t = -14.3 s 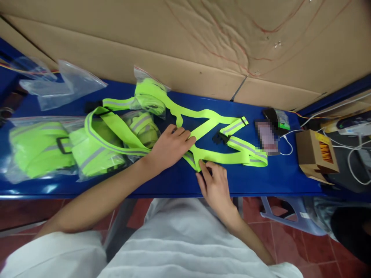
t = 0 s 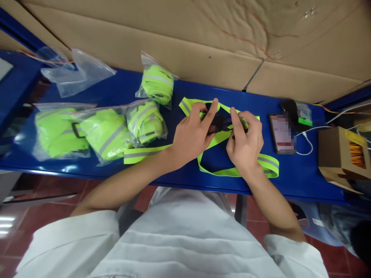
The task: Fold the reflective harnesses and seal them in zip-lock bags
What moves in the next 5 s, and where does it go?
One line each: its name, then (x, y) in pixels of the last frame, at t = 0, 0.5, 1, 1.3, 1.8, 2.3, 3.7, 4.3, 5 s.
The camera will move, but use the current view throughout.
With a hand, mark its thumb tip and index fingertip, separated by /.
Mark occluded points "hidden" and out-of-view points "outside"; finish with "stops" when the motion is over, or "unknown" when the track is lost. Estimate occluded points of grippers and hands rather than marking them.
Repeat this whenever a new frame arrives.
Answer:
neon yellow reflective harness: (220, 135) (221, 136) (218, 133) (223, 128) (220, 130) (223, 133) (211, 133) (207, 136) (212, 152)
left hand: (213, 129)/(216, 103) (216, 134)/(216, 103) (212, 141)/(217, 106) (211, 146)/(224, 109) (216, 139)/(218, 104) (223, 148)/(230, 117) (207, 137)/(211, 122) (203, 131)/(197, 135) (211, 140)/(210, 131)
right hand: (238, 132)/(231, 110) (239, 131)/(235, 106) (224, 137)/(226, 110) (222, 140)/(229, 116) (222, 151)/(224, 127) (240, 121)/(227, 127) (229, 122)/(216, 143) (218, 129)/(212, 139) (201, 158)/(196, 145)

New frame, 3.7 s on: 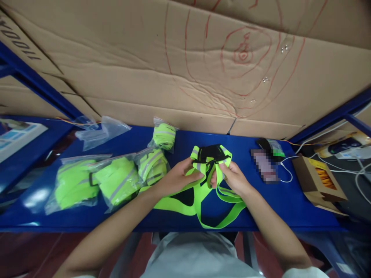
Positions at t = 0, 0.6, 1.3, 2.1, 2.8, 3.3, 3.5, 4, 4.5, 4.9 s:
neon yellow reflective harness: (209, 171) (206, 174) (211, 187) (207, 178) (205, 180) (202, 177) (200, 179) (206, 180) (201, 180) (204, 186)
left hand: (206, 175)/(208, 162) (202, 170)/(197, 173) (209, 177)/(208, 170) (205, 165)/(205, 164) (206, 171)/(204, 174) (211, 180)/(213, 168) (212, 182)/(213, 167) (215, 194)/(216, 185) (211, 189)/(210, 185) (212, 200)/(215, 191)
right hand: (221, 162)/(213, 179) (213, 168)/(210, 176) (203, 193)/(198, 182) (211, 163)/(205, 163) (208, 166)/(201, 169) (205, 173)/(202, 184) (207, 176)/(210, 154) (212, 165)/(219, 175) (203, 184)/(201, 164) (202, 181)/(201, 171)

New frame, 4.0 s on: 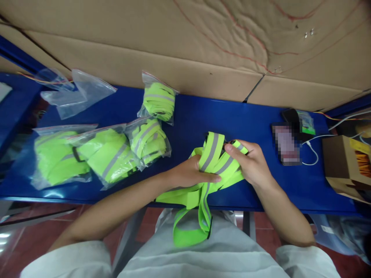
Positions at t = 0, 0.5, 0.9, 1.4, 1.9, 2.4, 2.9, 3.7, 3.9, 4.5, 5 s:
neon yellow reflective harness: (213, 164) (208, 164) (210, 171) (218, 164) (221, 168) (222, 169) (220, 167) (213, 172) (213, 175) (216, 171) (218, 168)
left hand: (224, 182)/(225, 168) (219, 175)/(218, 168) (220, 189)/(224, 176) (221, 192)/(224, 182) (222, 179)/(222, 186) (227, 188)/(229, 180) (221, 189)/(220, 187) (220, 188)/(217, 187) (218, 189)/(214, 191) (226, 192)/(224, 189) (219, 177)/(216, 183)
right hand: (223, 146)/(232, 158) (210, 170)/(208, 144) (209, 166)/(208, 152) (225, 149)/(224, 153) (226, 154)/(227, 159) (226, 146)/(223, 155) (229, 147)/(223, 153) (206, 184)/(204, 151) (206, 191)/(201, 153) (215, 165)/(213, 149) (217, 162)/(216, 147)

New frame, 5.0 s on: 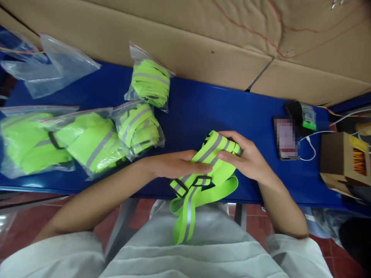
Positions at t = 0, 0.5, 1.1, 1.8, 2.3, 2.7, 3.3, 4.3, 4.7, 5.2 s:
neon yellow reflective harness: (214, 161) (212, 162) (212, 157) (210, 152) (212, 157) (220, 161) (244, 144) (235, 148) (238, 168) (234, 154)
left hand: (215, 171)/(211, 177) (216, 184)/(219, 173) (217, 171)/(216, 167) (212, 160)/(211, 159) (216, 170)/(210, 169) (217, 202)/(216, 185) (221, 168)/(223, 144) (208, 158)/(224, 153) (212, 171)/(227, 143) (220, 172)/(231, 171)
right hand: (214, 154)/(214, 138) (214, 148)/(210, 140) (223, 143)/(214, 136) (210, 153)/(217, 128) (206, 161)/(212, 138) (220, 152)/(224, 149) (250, 136)/(264, 131) (247, 139)/(250, 132) (255, 167)/(254, 145) (239, 141)/(248, 132)

